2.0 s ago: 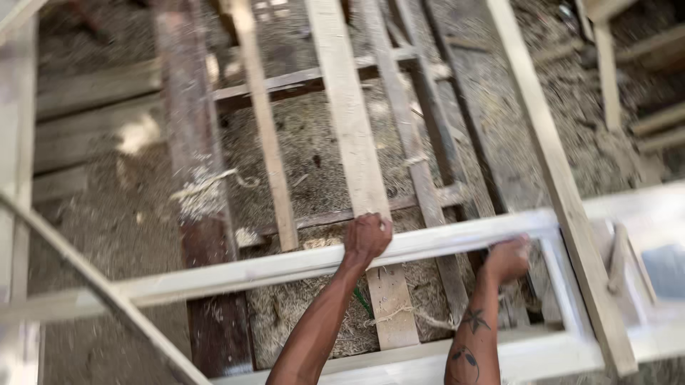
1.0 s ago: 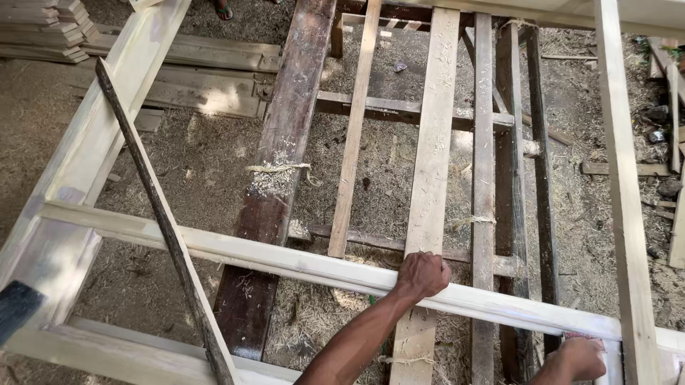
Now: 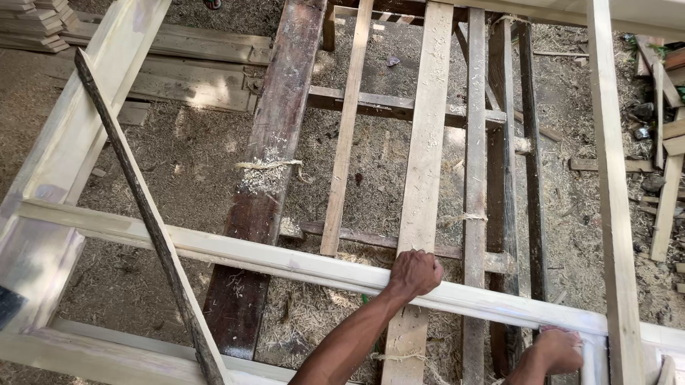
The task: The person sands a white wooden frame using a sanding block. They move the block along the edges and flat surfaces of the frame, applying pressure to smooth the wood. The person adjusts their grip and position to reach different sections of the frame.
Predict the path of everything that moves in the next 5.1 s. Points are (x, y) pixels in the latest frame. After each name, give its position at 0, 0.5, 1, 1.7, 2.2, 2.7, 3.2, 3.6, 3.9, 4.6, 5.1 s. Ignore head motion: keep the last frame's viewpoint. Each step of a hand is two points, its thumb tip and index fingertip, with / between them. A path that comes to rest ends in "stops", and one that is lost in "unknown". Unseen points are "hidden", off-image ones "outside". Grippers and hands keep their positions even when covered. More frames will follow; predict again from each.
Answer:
small reddish sandpaper block: (549, 328) (565, 328) (558, 316) hidden hidden (564, 325) hidden hidden hidden (541, 319) (545, 319)
right hand: (584, 340)/(570, 343) (596, 335)/(575, 339) (586, 325)/(572, 328) (589, 324)/(567, 324) (574, 325)/(554, 327) (572, 328)/(552, 327) (584, 324)/(566, 325) (588, 329)/(566, 333) (573, 325)/(556, 325) (567, 327)/(552, 332) (593, 327)/(567, 338)

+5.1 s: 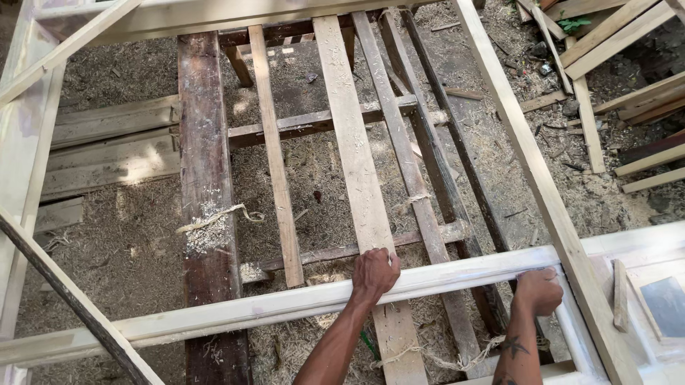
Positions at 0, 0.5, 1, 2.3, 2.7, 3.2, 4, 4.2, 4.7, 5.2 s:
right hand: (552, 270)/(537, 288) (539, 270)/(524, 282) (541, 272)/(522, 287) (535, 270)/(522, 286) (533, 273)/(521, 287) (535, 273)/(514, 282) (545, 270)/(527, 281) (534, 276)/(523, 283) (531, 271)/(517, 282) (537, 275)/(521, 285)

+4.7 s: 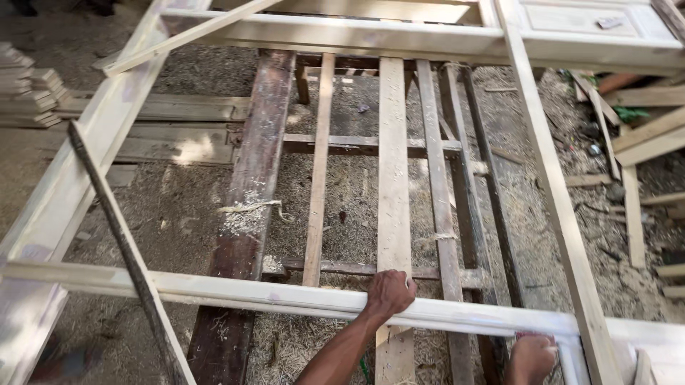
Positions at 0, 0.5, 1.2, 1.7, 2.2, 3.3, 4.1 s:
small reddish sandpaper block: (527, 336) (539, 343) (522, 355) (527, 362) hidden (540, 311) (518, 308)
left hand: (410, 282)/(402, 287) (410, 286)/(402, 294) (409, 293)/(401, 299) (408, 299)/(401, 307) (415, 294)/(407, 304) (424, 272)/(413, 284) (419, 264)/(408, 272)
right hand: (555, 337)/(537, 345) (561, 343)/(541, 349) (545, 354)/(531, 364) (536, 339)/(521, 349) (529, 318)/(512, 328) (555, 314)/(532, 310) (541, 310)/(512, 305)

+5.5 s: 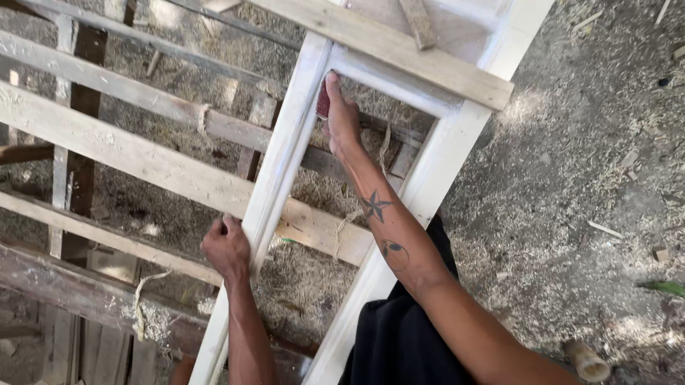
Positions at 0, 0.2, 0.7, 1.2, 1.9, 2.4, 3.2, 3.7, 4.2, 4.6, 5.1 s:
small reddish sandpaper block: (323, 101) (335, 122) (344, 106) (355, 85) (380, 101) hidden hidden hidden (381, 83) (375, 82) (366, 80)
left hand: (229, 224)/(240, 233) (229, 218)/(240, 227) (229, 209)/(237, 224) (237, 211)/(246, 223) (244, 216)/(252, 220) (244, 213)/(252, 217) (252, 214)/(259, 218) (260, 216)/(265, 220) (247, 216)/(255, 221) stops
right hand: (333, 76)/(321, 105) (339, 101)/(331, 124) (343, 95)/(341, 102) (353, 80)/(354, 100) (380, 90)/(385, 104) (384, 91)/(391, 101) (374, 79)/(382, 100) (376, 75)/(386, 94) (378, 79)/(387, 95) (340, 85)/(352, 99) (330, 91)/(341, 100)

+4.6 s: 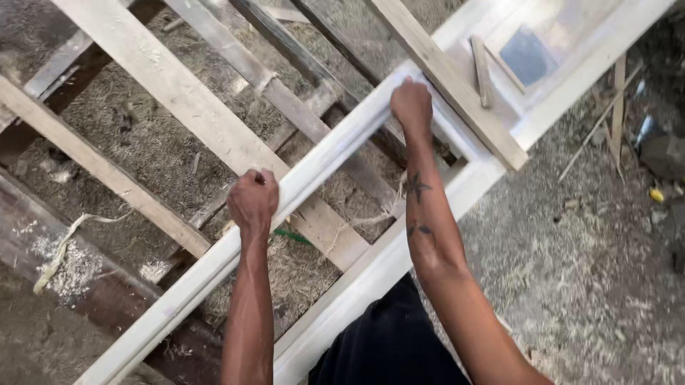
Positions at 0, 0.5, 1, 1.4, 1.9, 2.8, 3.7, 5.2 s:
small reddish sandpaper block: (417, 91) (417, 85) (416, 79) (425, 99) (411, 103) hidden (430, 103) (386, 137)
left hand: (264, 173)/(265, 186) (265, 173)/(267, 187) (261, 174)/(262, 188) (259, 171)/(261, 186) (269, 169)/(269, 179) (284, 168)/(286, 175) (291, 167)/(294, 175) (393, 129)/(396, 135)
right hand: (406, 80)/(403, 97) (399, 81)/(396, 94) (407, 83)/(405, 101) (445, 83)/(423, 104) (425, 89)/(412, 104) (437, 88)/(436, 95) (438, 75)/(419, 85) (578, 15)/outside

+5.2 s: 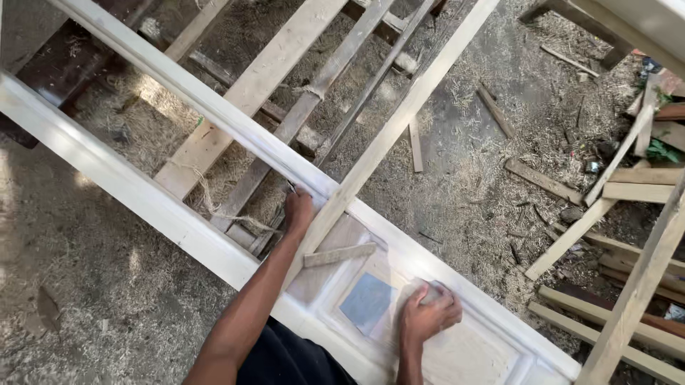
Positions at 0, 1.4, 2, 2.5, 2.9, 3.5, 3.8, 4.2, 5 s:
small reddish sandpaper block: (293, 188) (314, 207) (314, 205) (314, 203) (314, 202) (317, 200) (320, 203) (321, 205) hidden
left hand: (298, 189)/(301, 199) (319, 203)/(321, 204) (329, 206)/(324, 195) (325, 197)/(329, 203) (322, 200)/(330, 203) (321, 196)/(318, 195) (322, 202)/(330, 202) (317, 199)/(324, 206) (318, 198)/(323, 207)
right hand: (424, 292)/(440, 293) (447, 283)/(453, 293) (449, 286)/(453, 296) (450, 288)/(456, 293) (450, 284)/(455, 289) (450, 288)/(456, 293) (449, 294)/(455, 299) (447, 299)/(453, 304) (447, 300)/(452, 305)

